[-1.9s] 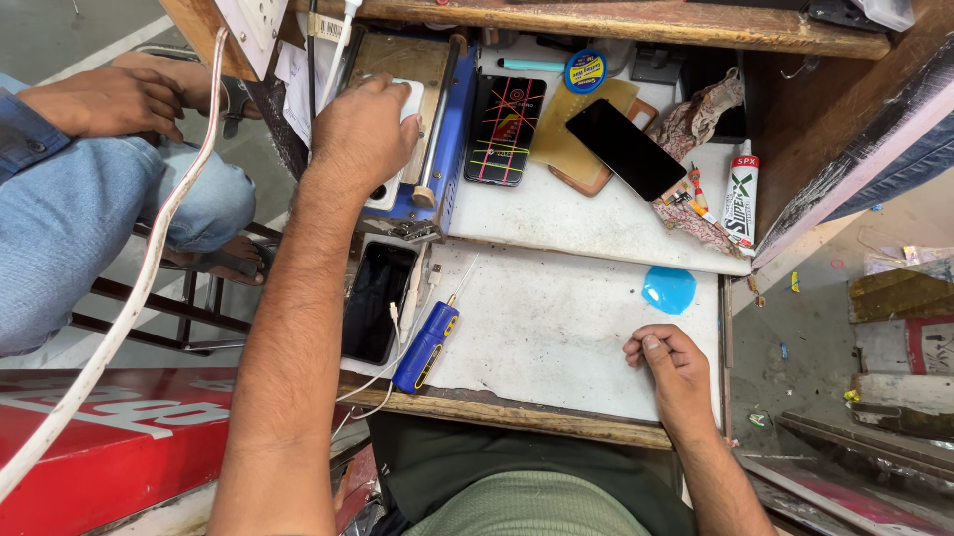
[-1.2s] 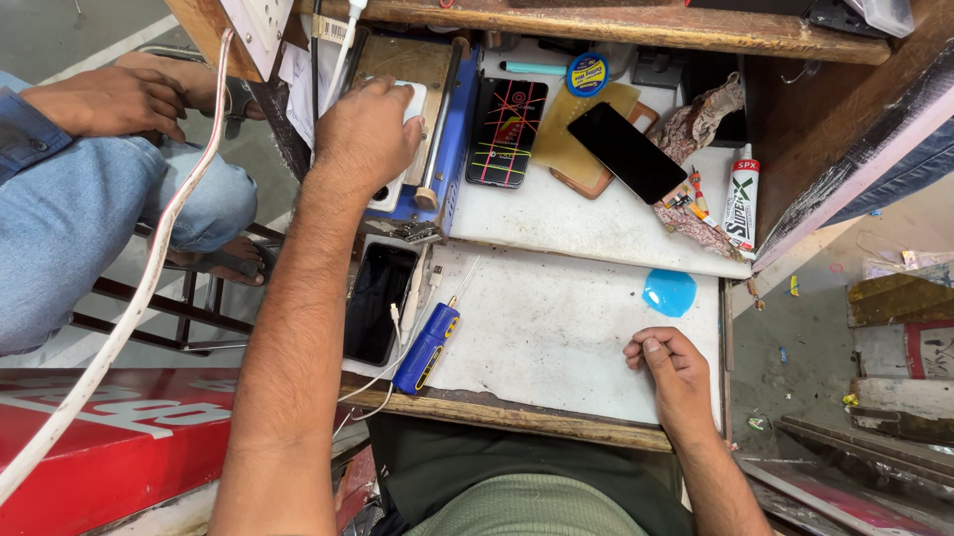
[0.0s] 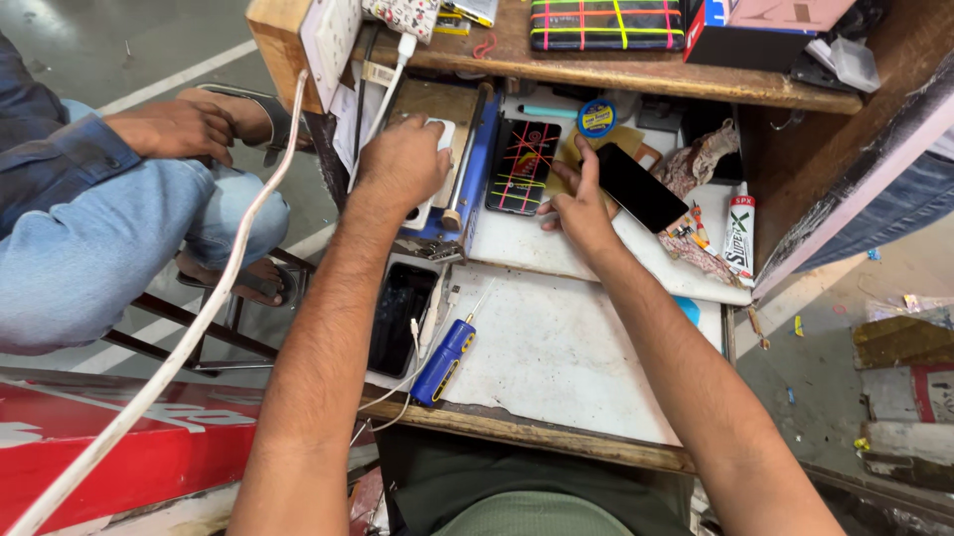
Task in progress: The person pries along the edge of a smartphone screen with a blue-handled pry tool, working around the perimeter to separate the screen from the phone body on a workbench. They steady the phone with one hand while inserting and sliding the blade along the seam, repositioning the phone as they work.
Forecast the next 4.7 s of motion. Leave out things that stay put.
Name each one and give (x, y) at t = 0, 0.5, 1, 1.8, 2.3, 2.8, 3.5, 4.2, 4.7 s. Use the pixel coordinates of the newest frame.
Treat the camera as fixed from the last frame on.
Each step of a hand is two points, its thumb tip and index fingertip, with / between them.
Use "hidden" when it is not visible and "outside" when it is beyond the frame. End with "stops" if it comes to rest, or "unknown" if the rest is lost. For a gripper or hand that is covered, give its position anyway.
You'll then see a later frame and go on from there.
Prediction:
left hand: (459, 146)/(444, 119) (461, 148)/(447, 120) (456, 148)/(446, 119) (452, 142)/(441, 114) (451, 150)/(436, 121) (452, 149)/(440, 119) (443, 151)/(432, 122) stops
right hand: (542, 187)/(572, 103) (539, 181)/(570, 107) (570, 217)/(557, 210) outside (650, 391)/(644, 409) (709, 335)/(692, 360) (674, 337)/(656, 340) (667, 341)/(651, 337) (667, 341)/(652, 337)

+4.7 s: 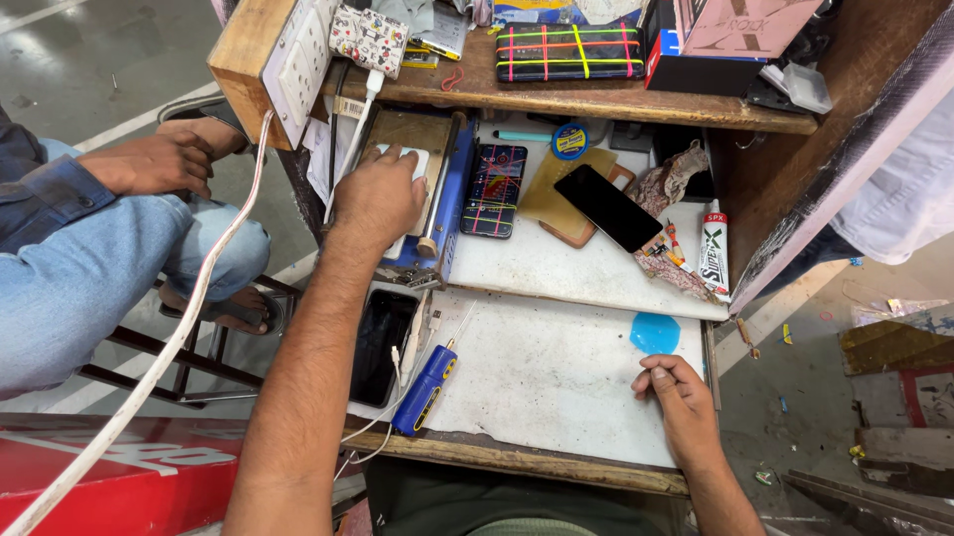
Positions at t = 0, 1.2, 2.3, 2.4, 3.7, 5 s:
left hand: (424, 181)/(412, 153) (411, 175)/(402, 143) (423, 177)/(406, 154) (422, 177)/(404, 155) (433, 135)/(417, 152) (438, 134)/(421, 150)

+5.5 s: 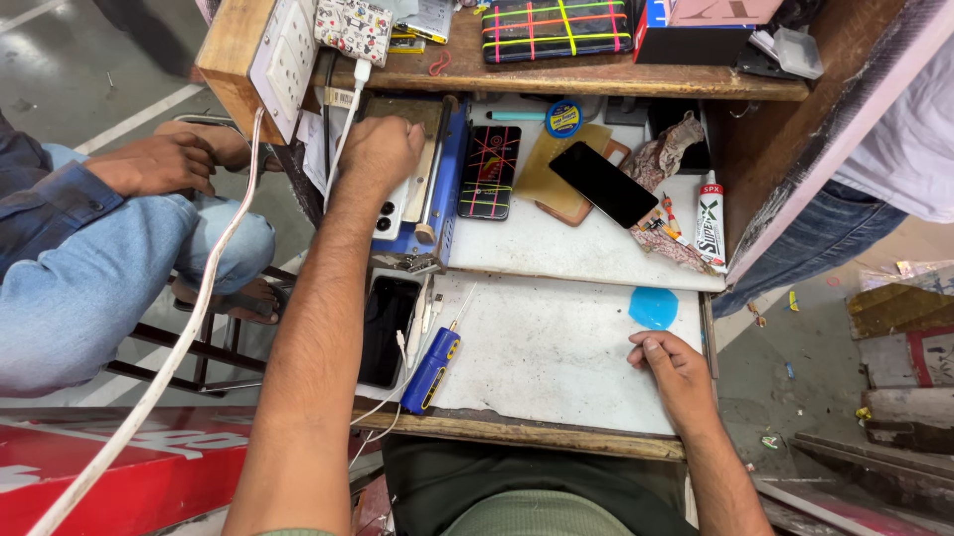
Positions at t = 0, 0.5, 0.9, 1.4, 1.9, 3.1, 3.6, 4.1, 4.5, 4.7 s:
white smartphone with cracked black screen: (391, 186) (390, 198) (391, 198) (383, 184) (382, 184) (590, 349) (592, 361) stops
blue-handled pry tool: (432, 368) (432, 368) (432, 368) (432, 368) (432, 368) (432, 368) (452, 372) (487, 409) (496, 417) (499, 416)
left hand: (425, 126)/(411, 144) (424, 133)/(410, 150) (425, 137)/(410, 152) (411, 221)/(388, 188) (404, 240)/(392, 191) (531, 390)/(533, 355) (472, 377)/(444, 342) (506, 421)/(495, 379) (512, 428)/(507, 387) (513, 425)/(507, 386)
right hand: (643, 336)/(625, 335) (643, 353)/(628, 351) (641, 352)/(626, 349) (639, 343)/(623, 341) (637, 340)/(621, 338) (600, 332)/(603, 290) (585, 351)/(584, 311) (571, 385)/(559, 336) stops

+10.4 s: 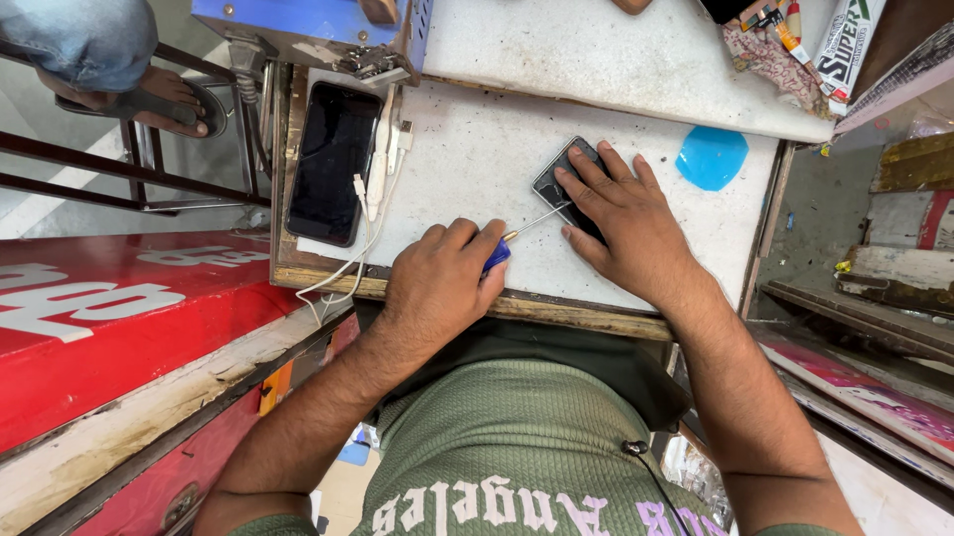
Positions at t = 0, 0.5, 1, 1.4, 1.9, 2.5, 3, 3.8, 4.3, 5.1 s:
white smartphone with cracked black screen: (592, 201) (593, 201) (595, 200) (595, 201) (596, 201) (599, 204) (598, 204) (606, 206) stops
blue-handled pry tool: (487, 262) (488, 261) (492, 254) (494, 253) (495, 252) (497, 254) (495, 255) (462, 278) (500, 338) (497, 242)
left hand: (502, 268)/(492, 224) (504, 268)/(494, 222) (507, 259)/(495, 215) (509, 258)/(497, 214) (508, 258)/(496, 214) (511, 263)/(499, 217) (509, 262)/(497, 216) (485, 289)/(483, 237) (518, 363)/(539, 316) (511, 246)/(513, 205)
right hand: (565, 234)/(559, 175) (566, 236)/(560, 175) (569, 236)/(570, 160) (571, 236)/(578, 153) (569, 238)/(578, 154) (573, 241)/(582, 157) (571, 240)/(580, 159) (584, 232)/(577, 151) (605, 338)/(625, 321) (661, 216)/(659, 182)

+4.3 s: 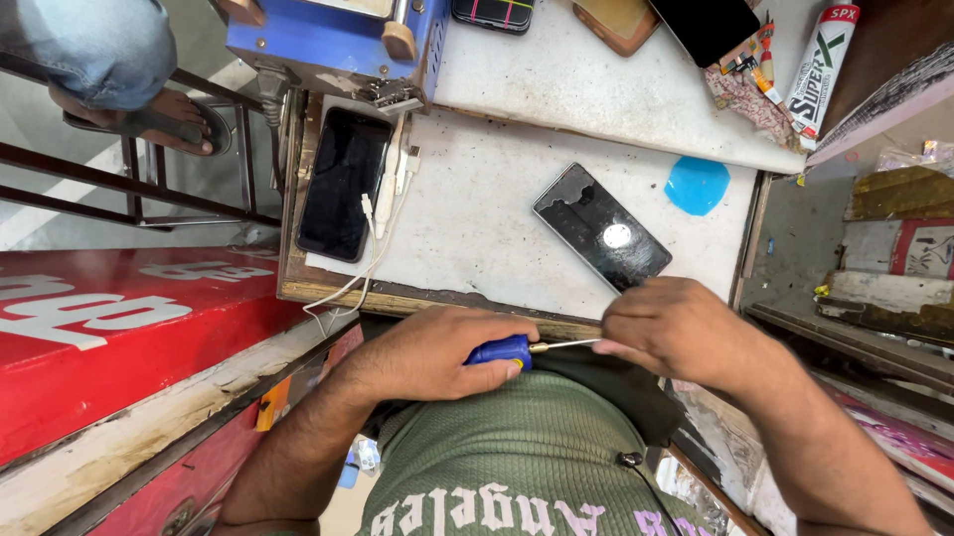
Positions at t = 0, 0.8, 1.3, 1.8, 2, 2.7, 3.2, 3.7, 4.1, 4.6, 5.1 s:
blue-handled pry tool: (495, 354) (492, 262) (498, 261) (499, 259) (499, 261) (501, 258) (502, 256) (501, 257) (500, 257) (507, 253) (510, 251)
left hand: (513, 379)/(533, 333) (506, 266)/(507, 227) (512, 268)/(510, 229) (513, 268)/(509, 227) (513, 268)/(509, 227) (514, 265)/(508, 224) (515, 264)/(509, 223) (516, 262)/(512, 224) (517, 263)/(515, 224) (522, 255)/(520, 218) (525, 259)/(521, 218)
right hand: (596, 355)/(614, 339) (647, 240)/(645, 208) (574, 243)/(576, 191) stops

